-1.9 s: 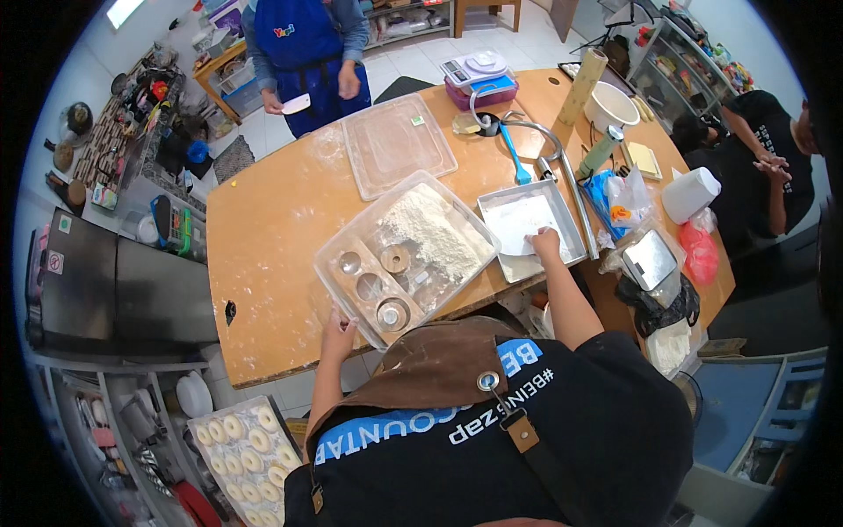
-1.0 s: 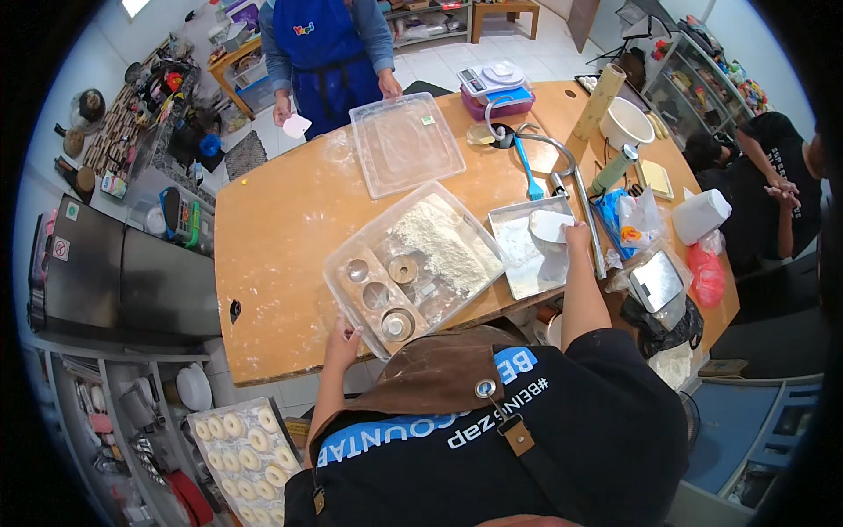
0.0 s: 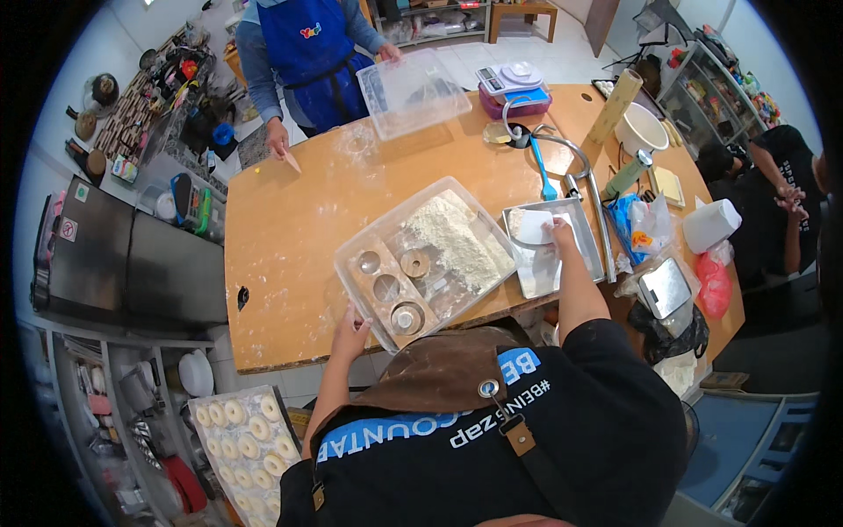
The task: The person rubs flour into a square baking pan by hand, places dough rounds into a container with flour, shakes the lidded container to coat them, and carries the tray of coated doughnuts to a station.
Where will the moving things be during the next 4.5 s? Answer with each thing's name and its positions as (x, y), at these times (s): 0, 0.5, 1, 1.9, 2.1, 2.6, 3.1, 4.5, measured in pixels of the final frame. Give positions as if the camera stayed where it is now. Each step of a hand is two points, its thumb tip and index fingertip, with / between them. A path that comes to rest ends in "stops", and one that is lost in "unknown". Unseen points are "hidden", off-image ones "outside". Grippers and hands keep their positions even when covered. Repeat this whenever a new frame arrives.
white plastic dough scraper: (531, 227) (526, 218) (566, 235) (530, 273) (532, 268) (530, 225) (547, 223) (531, 269)
left hand: (368, 322)/(347, 299) (374, 318)/(353, 294) (371, 319)/(351, 297) (367, 333)/(355, 318) (368, 337)/(356, 320) (372, 334)/(359, 321) (385, 338)/(360, 314) (379, 338)/(359, 320)
right hand: (543, 223)/(547, 220) (536, 212)/(543, 204) (577, 224)/(581, 213) (532, 261)/(525, 253) (535, 257)/(529, 250) (540, 212)/(537, 209) (560, 213)/(559, 204) (535, 262)/(532, 253)

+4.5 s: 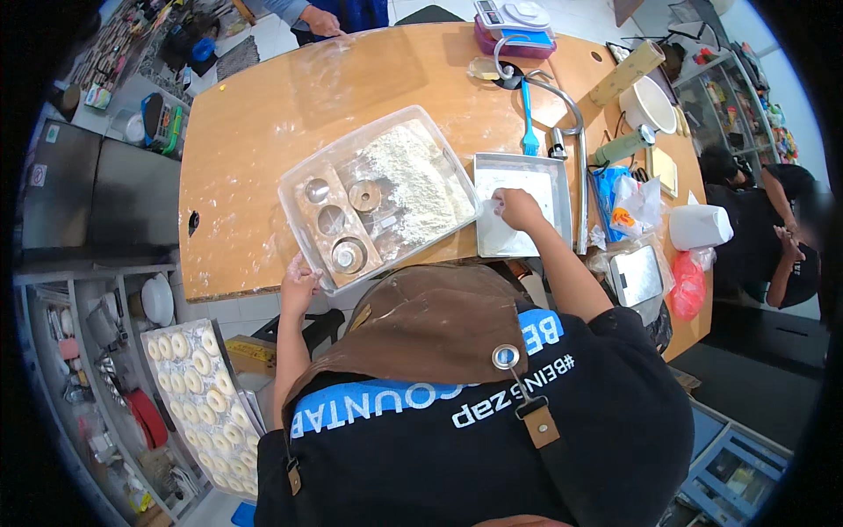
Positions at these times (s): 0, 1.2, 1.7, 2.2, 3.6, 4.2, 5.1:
white plastic dough scraper: (493, 219) (449, 156) (549, 178) (557, 184) (316, 217) (317, 215) (372, 33)
square metal baking pan: (523, 204) (523, 204) (523, 204) (523, 204) (539, 227) (577, 180) (452, 125)
left hand: (320, 273)/(302, 252) (324, 267)/(313, 254) (315, 261)/(313, 247) (300, 225)/(277, 213) (308, 231)/(313, 226) (309, 225)/(314, 219) (351, 47)/(373, 39)
right hand: (498, 213)/(497, 202) (461, 147)/(463, 136) (566, 174)/(573, 173) (559, 198)/(567, 192) (552, 265)/(557, 261) (602, 217)/(611, 206) (502, 153)/(515, 148)

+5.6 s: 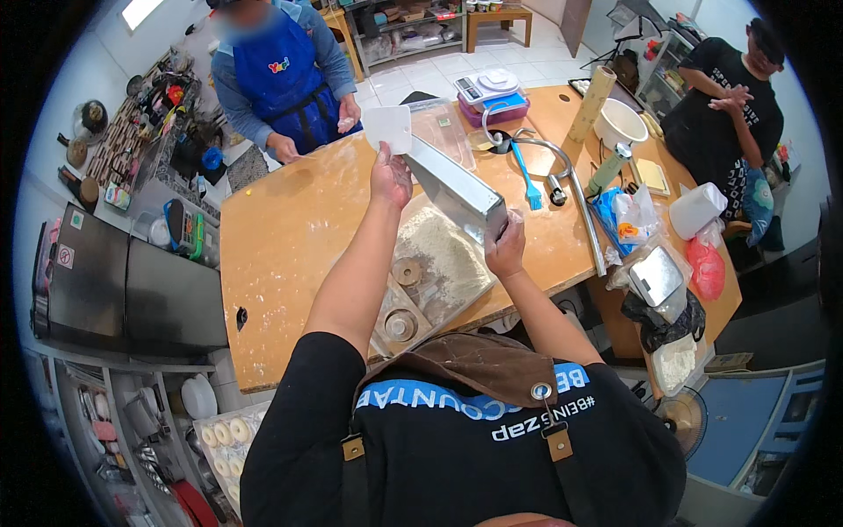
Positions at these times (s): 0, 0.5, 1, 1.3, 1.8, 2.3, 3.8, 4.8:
white plastic dough scraper: (387, 129) (360, 176) (350, 222) (360, 223) (356, 220) (344, 223) (310, 255) (329, 232)
square metal baking pan: (452, 188) (431, 239) (425, 254) (429, 258) (429, 251) (421, 256) (425, 235) (386, 216)
left hand: (382, 142)/(399, 134) (359, 184)/(376, 187) (352, 230)/(370, 230) (360, 232)/(376, 231) (359, 225)/(375, 225) (346, 233)/(366, 231) (311, 266)/(304, 257) (365, 245)/(354, 237)
right hand: (488, 230)/(501, 213) (462, 278)/(457, 264) (454, 299)/(446, 282) (449, 260)/(458, 220) (444, 244)/(452, 207) (445, 237)/(451, 210) (496, 254)/(488, 237) (407, 217)/(408, 200)

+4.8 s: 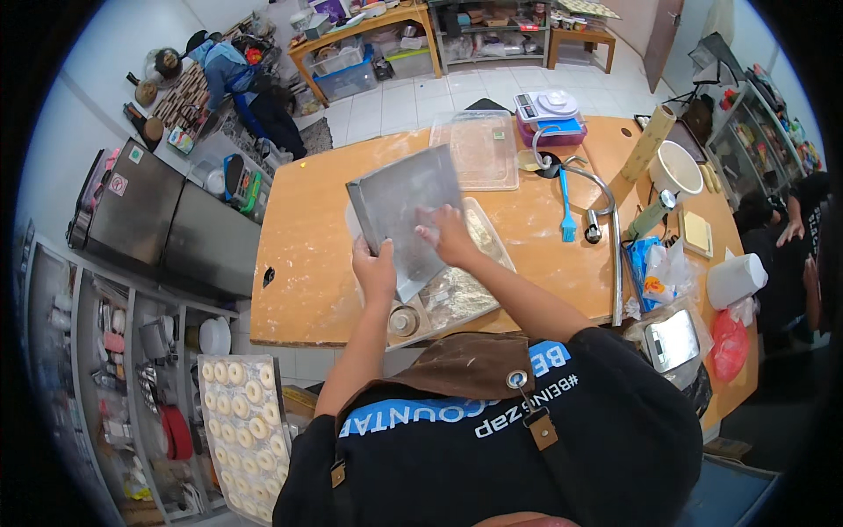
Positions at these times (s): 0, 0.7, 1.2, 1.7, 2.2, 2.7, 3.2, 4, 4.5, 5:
white plastic dough scraper: (353, 221) (338, 281) (354, 287) (327, 277) (318, 266) (312, 256) (321, 259) (320, 247) (319, 232) (345, 225)
square metal baking pan: (408, 217) (395, 252) (406, 255) (390, 255) (375, 255) (376, 253) (384, 263) (379, 251) (379, 228) (408, 209)
left hand: (383, 240)/(376, 231) (373, 282)/(367, 274) (390, 295)/(378, 279) (370, 289)/(358, 275) (359, 283)/(351, 271) (350, 276)/(340, 261) (356, 283)/(348, 264) (358, 278)/(342, 258) (360, 265)/(340, 244) (381, 259)/(359, 237)
right hand: (429, 222)/(436, 206) (417, 220)/(416, 194) (412, 205)/(410, 177) (387, 233)/(386, 209) (393, 243)/(399, 219) (420, 205)/(423, 199) (420, 212)/(408, 193) (426, 210)/(419, 186) (441, 209)/(442, 187) (450, 215)/(449, 198)

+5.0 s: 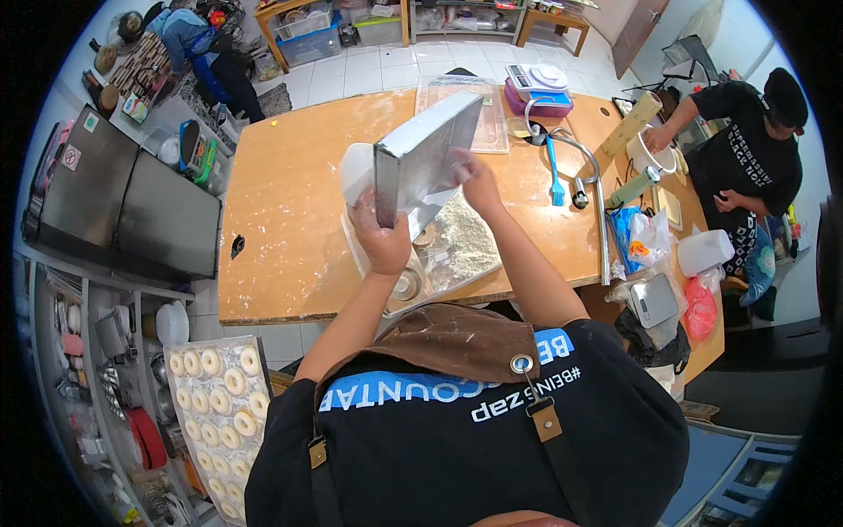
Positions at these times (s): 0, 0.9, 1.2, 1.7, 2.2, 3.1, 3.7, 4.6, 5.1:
white plastic dough scraper: (357, 171) (393, 177) (372, 175) (433, 168) (508, 173) (548, 238) (563, 245) stops
square metal baking pan: (427, 158) (437, 156) (436, 155) (510, 188) (567, 248) stops
clear plastic container of flour: (427, 245) (427, 245) (427, 245) (427, 245) (427, 245) (432, 234) (425, 235) (426, 233) (459, 200)
left hand: (394, 211)/(372, 186) (423, 211)/(398, 183) (422, 209)/(392, 183) (469, 200)/(449, 179) (521, 194)/(503, 175) (525, 256)/(526, 236) (354, 280)/(330, 272) (365, 285)/(366, 289) (365, 236)/(367, 232)
right hand: (458, 170)/(456, 153) (440, 156)/(423, 161) (437, 154)/(428, 151) (573, 190)/(569, 184) (606, 259)/(607, 257) (552, 248)/(550, 236) (579, 230)/(582, 225) (504, 234)/(507, 228) (546, 219)/(540, 212)

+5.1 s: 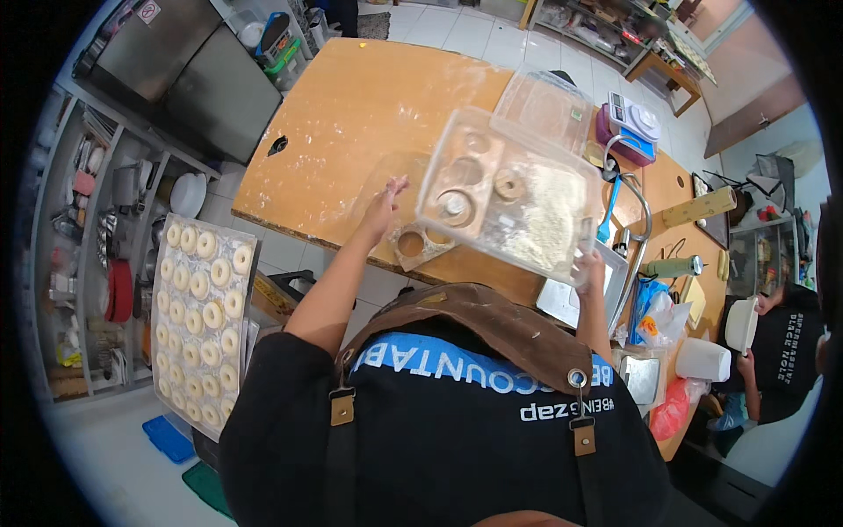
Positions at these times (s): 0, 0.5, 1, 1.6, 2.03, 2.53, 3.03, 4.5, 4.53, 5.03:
clear plastic container of flour: (508, 195) (568, 211) (471, 201) (468, 210) stops
floury clear three-hole mold plate: (421, 242) (440, 211) (312, 161) (345, 183) (419, 185) (431, 189) stops
round metal doughnut cutter: (454, 207) (454, 207) (454, 207) (454, 207) (483, 218) (537, 251) (517, 238) (440, 193) (437, 191) (429, 190)
left hand: (404, 188)/(407, 185) (418, 251)/(412, 209) (328, 201)/(300, 181) (350, 228)/(325, 198) (412, 229)/(394, 193) (437, 228)/(416, 194) (440, 226)/(417, 192) (402, 236)/(394, 211) (391, 241)/(383, 218) (335, 253)/(327, 238)
right hand: (581, 254)/(578, 243) (610, 291)/(611, 285) (535, 266)/(534, 258) (440, 228)/(435, 211) (481, 220)/(484, 212) (540, 256)/(546, 248) (523, 245)/(525, 234) (447, 198)/(449, 184) (442, 196)/(443, 181) (440, 196)/(434, 178)

